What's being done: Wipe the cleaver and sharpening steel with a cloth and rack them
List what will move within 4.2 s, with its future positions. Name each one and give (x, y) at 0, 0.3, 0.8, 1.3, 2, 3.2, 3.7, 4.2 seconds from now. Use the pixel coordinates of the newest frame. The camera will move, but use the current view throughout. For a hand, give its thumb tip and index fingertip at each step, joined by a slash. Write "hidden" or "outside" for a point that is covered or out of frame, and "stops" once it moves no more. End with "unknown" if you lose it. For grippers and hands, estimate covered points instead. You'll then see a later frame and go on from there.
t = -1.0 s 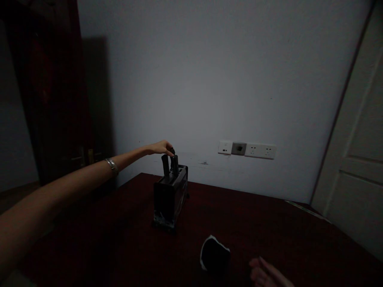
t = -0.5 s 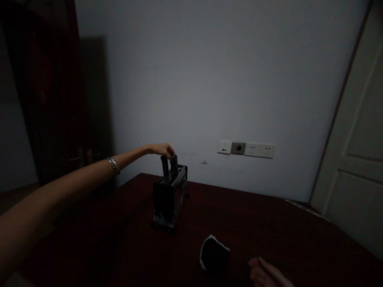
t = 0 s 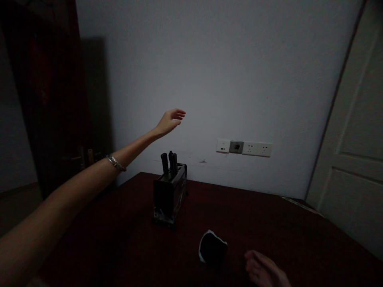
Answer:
black cloth with white edging: (212, 248) (212, 248) (212, 248) (213, 250) (223, 244) outside outside outside
left hand: (178, 123)/(186, 115) (222, 185)/(233, 185) (215, 234)/(210, 227) (210, 244)/(208, 233) (224, 224)/(223, 218) outside outside outside
right hand: (254, 253)/(247, 257) (254, 255)/(247, 260) (255, 258)/(248, 261) (255, 261)/(248, 264) (234, 250)/(226, 229) outside outside outside/(346, 278)

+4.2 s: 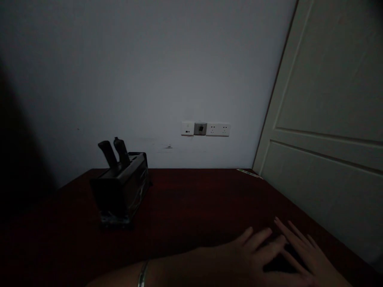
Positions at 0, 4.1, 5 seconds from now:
black cloth with white edging: (280, 261) (298, 275) (298, 275)
black knife rack: (121, 190) (248, 191) (248, 194)
black-handled cleaver: (111, 160) (254, 162) (254, 162)
left hand: outside/(303, 280) (193, 173)/(197, 175) (156, 198)/(156, 190)
right hand: (280, 255)/(273, 225) (278, 177)/(270, 175) (194, 199)/(196, 191)

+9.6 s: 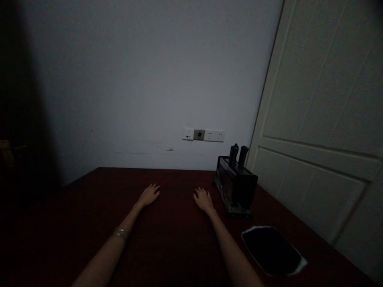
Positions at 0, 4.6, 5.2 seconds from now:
black knife rack: (235, 187) (138, 190) (140, 190)
black-handled cleaver: (241, 161) (131, 159) (131, 158)
left hand: (160, 192)/(159, 186) (115, 163)/(117, 159) (244, 206)/(247, 205)
right hand: (195, 194)/(196, 190) (162, 168)/(156, 167) (246, 195)/(241, 196)

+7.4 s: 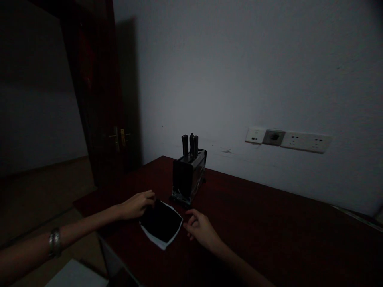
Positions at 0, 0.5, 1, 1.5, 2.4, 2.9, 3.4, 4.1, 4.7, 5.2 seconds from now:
left hand: (147, 205)/(154, 211) (221, 226)/(230, 221) (239, 210)/(235, 200) (238, 210)/(235, 200) (238, 211)/(236, 201) (245, 203)/(254, 200) (174, 137)/(177, 128) (186, 149)/(188, 146) stops
right hand: (183, 225)/(184, 215) (248, 217)/(243, 211) (264, 221)/(263, 214) (265, 222)/(264, 214) (265, 222)/(263, 215) (265, 222)/(263, 215) (264, 223)/(262, 215) stops

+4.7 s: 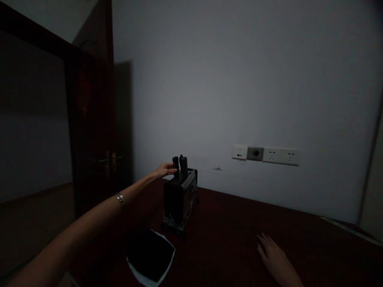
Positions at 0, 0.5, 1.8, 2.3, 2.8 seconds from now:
black-handled cleaver: (177, 173) (177, 174) (174, 162) (172, 151) (167, 141)
left hand: (178, 171)/(179, 169) (178, 171)/(179, 170) (177, 149)/(178, 149) (175, 137)/(176, 137) (170, 120)/(172, 121)

